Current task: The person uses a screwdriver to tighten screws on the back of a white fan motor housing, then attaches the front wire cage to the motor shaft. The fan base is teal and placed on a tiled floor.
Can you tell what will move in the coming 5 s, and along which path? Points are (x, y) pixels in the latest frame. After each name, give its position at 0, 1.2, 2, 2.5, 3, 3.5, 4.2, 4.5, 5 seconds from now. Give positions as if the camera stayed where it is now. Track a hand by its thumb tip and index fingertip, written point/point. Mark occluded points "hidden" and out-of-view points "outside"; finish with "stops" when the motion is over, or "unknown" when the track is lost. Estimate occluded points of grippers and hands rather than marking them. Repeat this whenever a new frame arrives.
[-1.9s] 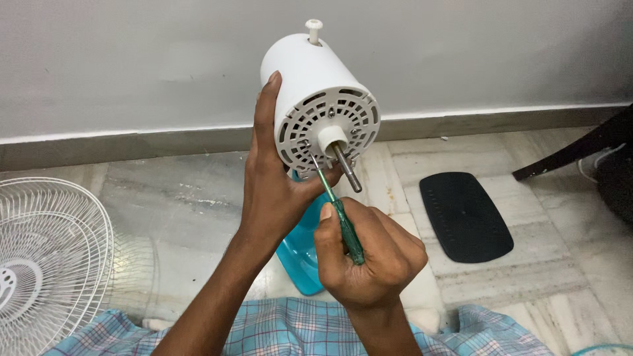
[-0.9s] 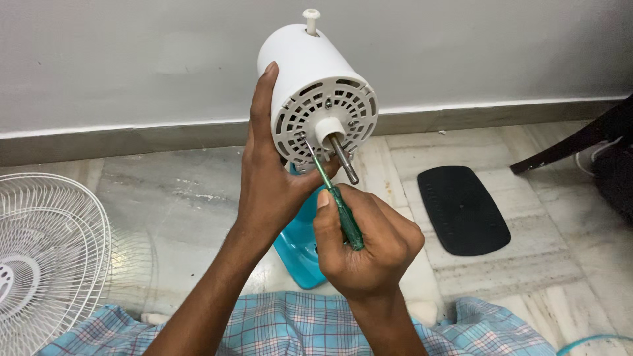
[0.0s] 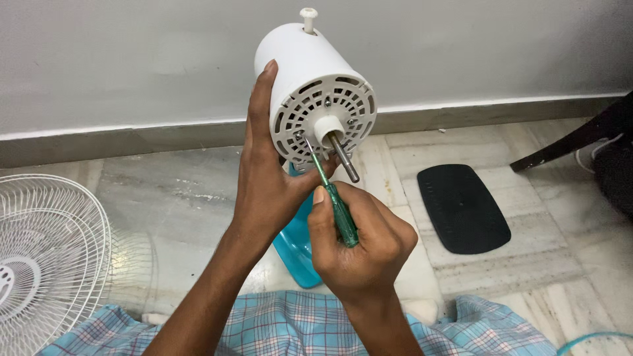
green screwdriver: (332, 194) (327, 193) (335, 188) (341, 186) (337, 186) (338, 184) (334, 187) (332, 184) (336, 173)
left hand: (341, 164)/(272, 69) (345, 167)/(275, 72) (342, 159)/(268, 72) (341, 160)/(269, 71) (339, 160)/(272, 71) (345, 161)/(273, 70) (341, 163)/(273, 72) (342, 158)/(274, 71) (317, 161)/(244, 78)
right hand: (320, 192)/(329, 182) (315, 190)/(324, 187) (324, 191)/(327, 192) (327, 185)/(327, 193) (324, 185)/(324, 197) (325, 185)/(327, 189) (322, 188)/(328, 197) (326, 190)/(326, 203) (341, 175)/(322, 200)

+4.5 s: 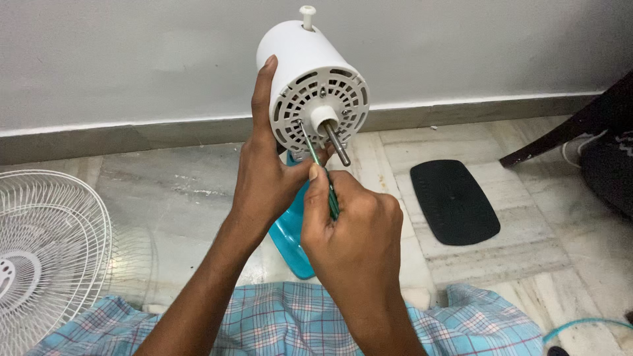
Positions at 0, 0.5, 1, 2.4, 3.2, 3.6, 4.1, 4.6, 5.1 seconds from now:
white and teal table fan body: (322, 117) (321, 118) (321, 118) (321, 118) (319, 119) (327, 120) (336, 116) (340, 110) (345, 113)
green screwdriver: (322, 172) (327, 161) (324, 175) (329, 234) (411, 147) (404, 150) (411, 144) (408, 148) (334, 194)
small metal screw: (299, 122) (300, 121) (295, 125) (300, 206) (385, 131) (377, 133) (382, 129) (379, 133) (344, 128)
left hand: (334, 150)/(266, 66) (309, 152)/(238, 73) (288, 139)/(293, 122) (295, 201)/(299, 209) (275, 69)/(259, 60) (282, 61)/(247, 69) (278, 61)/(256, 68) (277, 32)/(303, 56) (279, 44)/(297, 65)
right hand: (317, 177)/(317, 191) (330, 162)/(314, 187) (330, 178)/(316, 199) (303, 223)/(304, 202) (387, 134)/(385, 130) (381, 129)/(374, 135) (388, 129)/(379, 132) (387, 136)/(373, 134) (321, 154)/(331, 157)

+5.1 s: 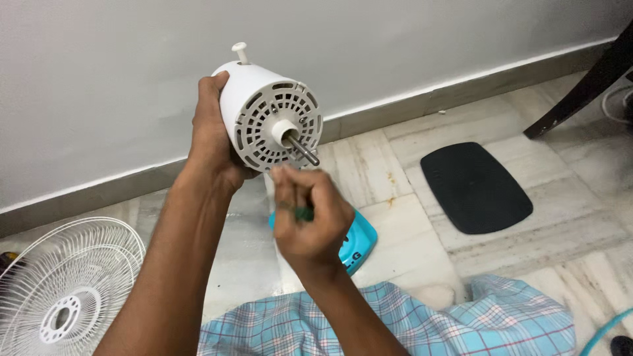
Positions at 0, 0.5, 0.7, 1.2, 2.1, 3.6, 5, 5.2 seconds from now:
green screwdriver: (299, 212) (279, 179) (282, 171) (285, 169) (242, 189) (288, 183) (284, 174) (284, 174)
small metal screw: (286, 145) (261, 146) hidden hidden hidden (256, 145) stops
left hand: (219, 77)/(253, 90) (219, 77)/(255, 89) (223, 74)/(249, 89) (224, 77)/(238, 94) (228, 74)/(245, 100) (219, 76)/(218, 102) stops
right hand: (279, 173)/(288, 175) (264, 161)/(269, 145) (264, 155)/(272, 144) (263, 146)/(276, 139) (240, 190)/(271, 143) (281, 184)/(286, 183) (283, 180)/(289, 176) (275, 179)/(285, 175)

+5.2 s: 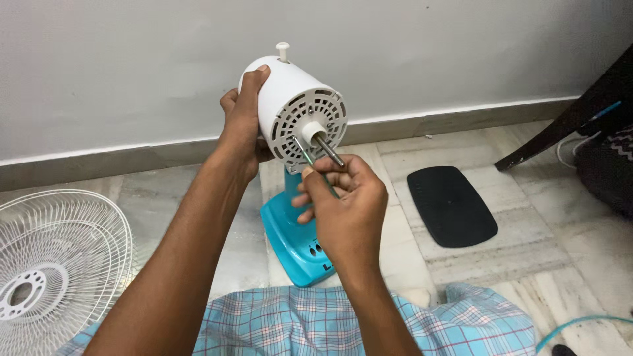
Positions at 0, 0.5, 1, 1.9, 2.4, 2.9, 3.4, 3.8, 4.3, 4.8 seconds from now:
green screwdriver: (315, 167) (313, 178) (314, 179) (294, 156) (300, 165) (299, 159) (292, 157) (294, 159) (301, 171) (306, 180)
right hand: (307, 170)/(314, 168) (302, 163)/(304, 154) (317, 166)/(314, 170) (302, 161)/(284, 169) (300, 172)/(291, 172) (300, 177)/(303, 151) (295, 179)/(296, 151) (291, 168)/(295, 175) (302, 160)/(291, 161) (297, 176)/(297, 171)

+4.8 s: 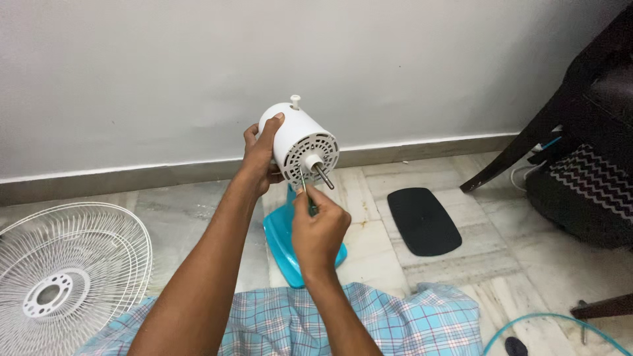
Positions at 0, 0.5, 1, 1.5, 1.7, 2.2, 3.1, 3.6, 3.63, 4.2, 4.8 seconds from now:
white and teal table fan body: (313, 161) (312, 160) (314, 160) (344, 172) (316, 155) (247, 245) (260, 247) (254, 231) stops
green screwdriver: (308, 196) (300, 182) (332, 227) (337, 195) (338, 185) (322, 212) (328, 212) (329, 201) (331, 200) (319, 194) (286, 218)
left hand: (280, 118)/(257, 126) (279, 117)/(259, 126) (278, 116)/(258, 127) (306, 119)/(287, 124) (264, 120)/(286, 126) (220, 219)/(252, 222) (234, 238)/(259, 246) (235, 211)/(237, 210) (238, 214)/(238, 213) (277, 243)/(245, 201) (278, 244)/(257, 200)
right hand: (301, 193)/(300, 189) (305, 182)/(293, 182) (314, 220)/(324, 238) (313, 216)/(332, 193) (321, 214)/(335, 193) (340, 235)/(331, 222) (350, 234)/(336, 226) (333, 222)/(332, 218) (336, 222)/(332, 216) (326, 204)/(317, 185) (282, 225)/(279, 217)

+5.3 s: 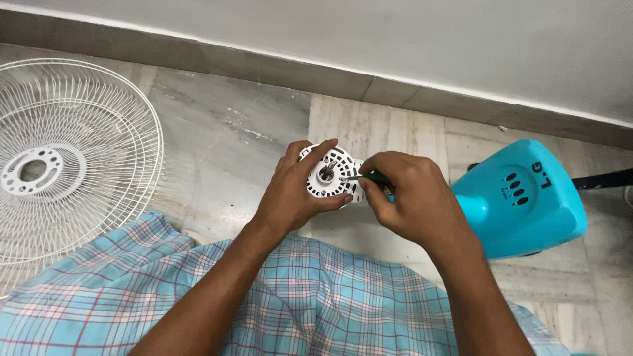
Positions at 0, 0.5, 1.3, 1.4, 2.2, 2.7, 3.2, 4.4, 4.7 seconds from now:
green screwdriver: (370, 177) (352, 171) (358, 170) (359, 173) (363, 171) (359, 165) (352, 174) (354, 174) hidden
right hand: (364, 184)/(364, 174) (351, 168)/(387, 168) (369, 179)/(373, 158) (367, 181)/(370, 160) (364, 181)/(368, 166) (352, 168)/(377, 162) (349, 157)/(375, 175) (367, 179)/(369, 162) (359, 165)/(373, 156)

